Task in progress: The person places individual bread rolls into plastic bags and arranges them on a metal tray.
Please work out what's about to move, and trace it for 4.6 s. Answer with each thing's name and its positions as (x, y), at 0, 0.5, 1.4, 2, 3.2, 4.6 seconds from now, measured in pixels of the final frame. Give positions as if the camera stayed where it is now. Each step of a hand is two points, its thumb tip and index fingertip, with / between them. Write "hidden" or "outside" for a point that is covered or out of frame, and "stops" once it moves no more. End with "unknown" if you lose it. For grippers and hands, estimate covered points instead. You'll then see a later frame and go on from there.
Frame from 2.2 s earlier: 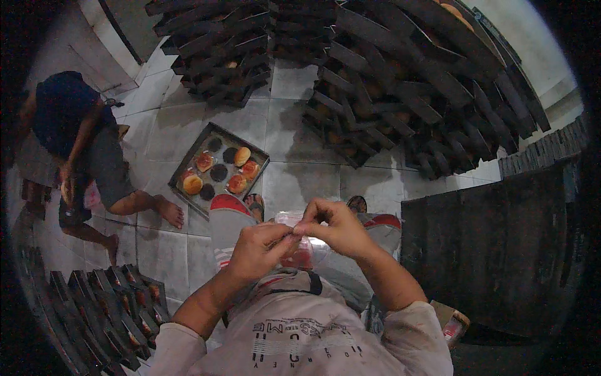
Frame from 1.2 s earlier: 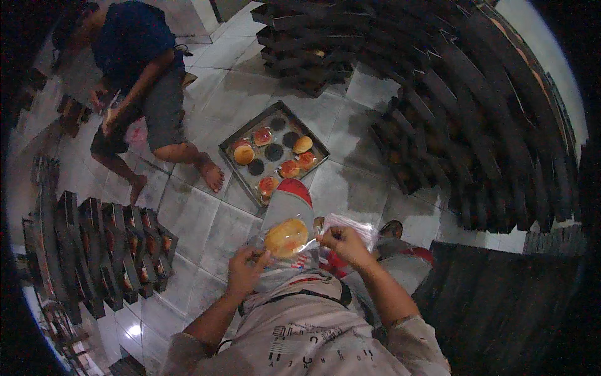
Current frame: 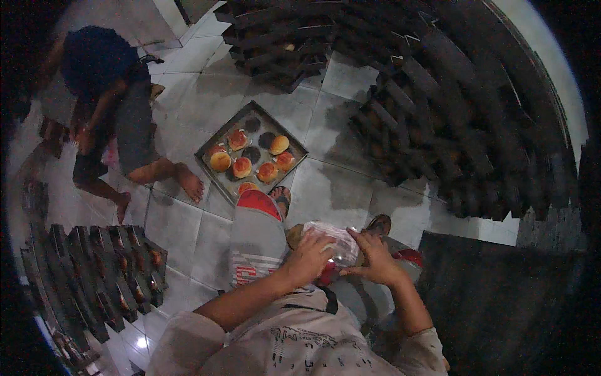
golden bread roll: (279, 145) (279, 145) (278, 140) (358, 229) (339, 256) (314, 269)
clear plastic bag with red logo: (331, 248) (274, 209) (281, 218) (286, 225) (327, 274) (320, 263)
left hand: (326, 257)/(326, 248) (266, 203)/(265, 204) (260, 206)/(260, 202) (276, 211)/(283, 205) (303, 242)/(321, 235) (316, 258)/(317, 255)
right hand: (349, 255)/(352, 238) (307, 156)/(305, 161) (290, 141)/(288, 142) (376, 218)/(361, 208) (369, 250)/(366, 246) (342, 241)/(338, 231)

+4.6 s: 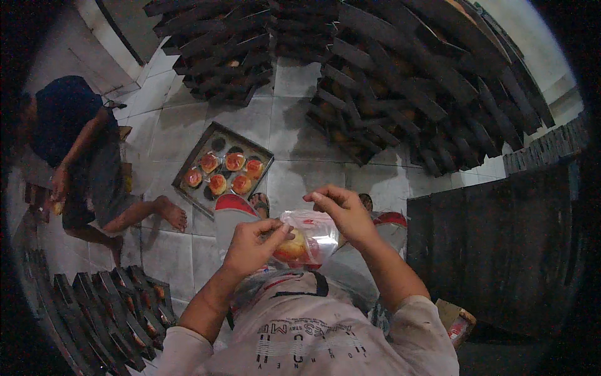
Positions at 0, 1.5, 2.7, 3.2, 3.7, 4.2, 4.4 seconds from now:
golden bread roll: (290, 244) (297, 263) (269, 254) (216, 136) (220, 143) stops
clear plastic bag with red logo: (296, 239) (297, 261) (270, 256) (216, 136) (220, 143) stops
left hand: (287, 232)/(290, 231) (304, 250)/(305, 243) (239, 266)/(237, 268) (220, 251)/(216, 241) (228, 248)/(225, 238) (241, 252)/(239, 242) (265, 232)/(262, 223)
right hand: (308, 210)/(303, 203) (308, 252)/(318, 245) (276, 241)/(280, 245) (215, 155)/(207, 124) (347, 248)/(348, 233) (420, 232)/(428, 227) (413, 225)/(421, 219)

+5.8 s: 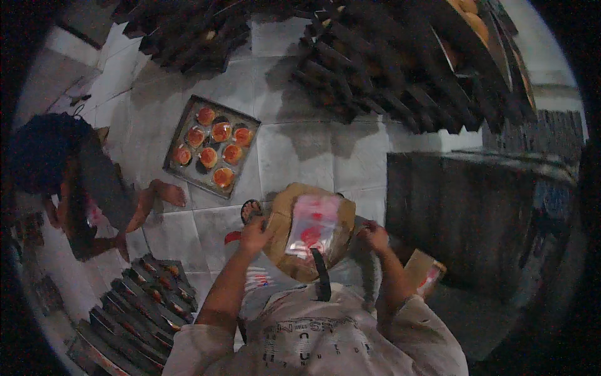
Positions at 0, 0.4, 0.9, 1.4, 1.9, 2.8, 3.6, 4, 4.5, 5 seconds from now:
left hand: (270, 233)/(263, 221) (198, 272)/(192, 265) (219, 291)/(214, 284) (192, 320)/(188, 314) (247, 359)/(246, 357) outside outside outside outside outside
right hand: (360, 229)/(363, 224) (402, 264)/(402, 260) (303, 276)/(312, 264) (314, 236)/(316, 227) (356, 287)/(360, 277) (271, 329)/(274, 324) (226, 372)/(225, 366) (218, 375)/(217, 372) outside (219, 374)/(220, 371)

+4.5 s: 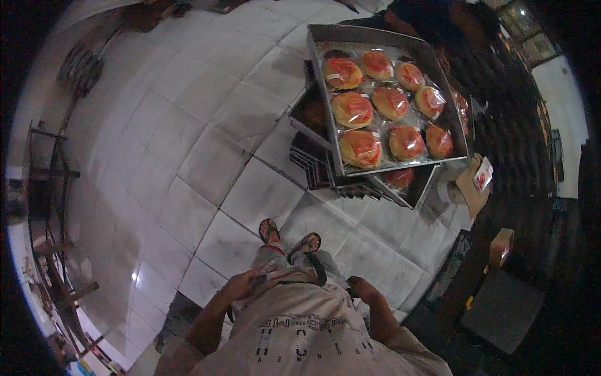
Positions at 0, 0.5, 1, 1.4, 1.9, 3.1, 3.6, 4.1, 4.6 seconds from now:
stack of crisscrossed metal trays: (376, 122) (376, 122) (376, 122) (370, 136) (366, 139) (364, 149) (364, 144) (361, 141) (363, 133)
left hand: (257, 282)/(255, 279) (259, 258)/(259, 254) (305, 179)/(307, 175) (320, 179)/(323, 170) (308, 171)/(308, 164) (308, 153)/(309, 149) (336, 192)/(336, 185) (335, 189)/(336, 184) (313, 153)/(311, 141)
right hand: (347, 286)/(346, 284) (359, 260)/(359, 258) (388, 195)/(388, 192) (377, 193)/(378, 188) (378, 196)/(385, 193) (326, 190)/(331, 182) (377, 193)/(389, 190) (365, 187)/(380, 186) (325, 184)/(337, 177)

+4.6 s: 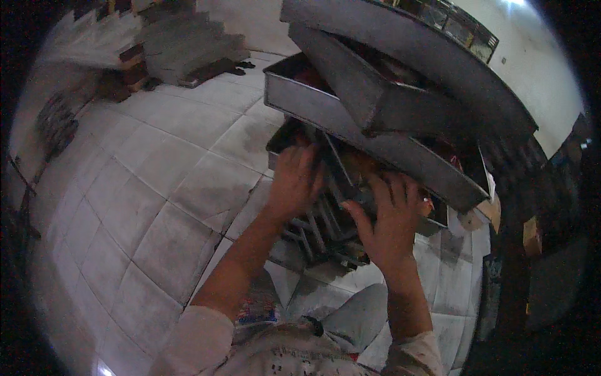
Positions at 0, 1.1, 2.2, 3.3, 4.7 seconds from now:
stack of crisscrossed metal trays: (376, 141) (376, 149) (381, 150) (374, 191) (383, 180)
left hand: (317, 173)/(314, 146) (320, 168)/(320, 139) (405, 216)/(400, 203) (342, 256)/(351, 230) (311, 157)/(307, 137)
right hand: (356, 202)/(376, 179) (379, 221)/(396, 202) (456, 193)/(469, 185) (489, 218)/(483, 218) (406, 224)/(419, 194)

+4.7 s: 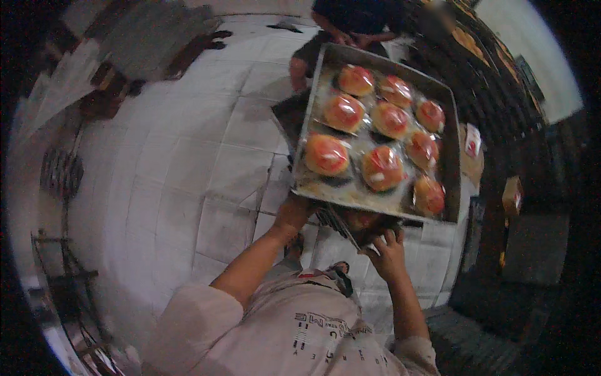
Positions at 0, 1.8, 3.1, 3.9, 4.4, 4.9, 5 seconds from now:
metal tray of bread rolls: (380, 132) (385, 138) (368, 137) (381, 125) (379, 127) (377, 152) (380, 153)
stack of crisscrossed metal trays: (357, 221) (361, 219) (361, 219) (352, 212) (353, 206) (388, 244) (402, 242)
left hand: (318, 209)/(312, 190) (289, 164)/(286, 157) (339, 225)/(320, 212) (239, 311)/(234, 305) (230, 282)/(225, 272) (296, 188)/(281, 168) (327, 190)/(302, 163)
right hand: (363, 252)/(370, 239) (453, 208)/(450, 200) (436, 217)/(435, 208) (414, 208)/(421, 208) (414, 203)/(420, 206) (429, 207)/(430, 203) (431, 211)/(431, 207)

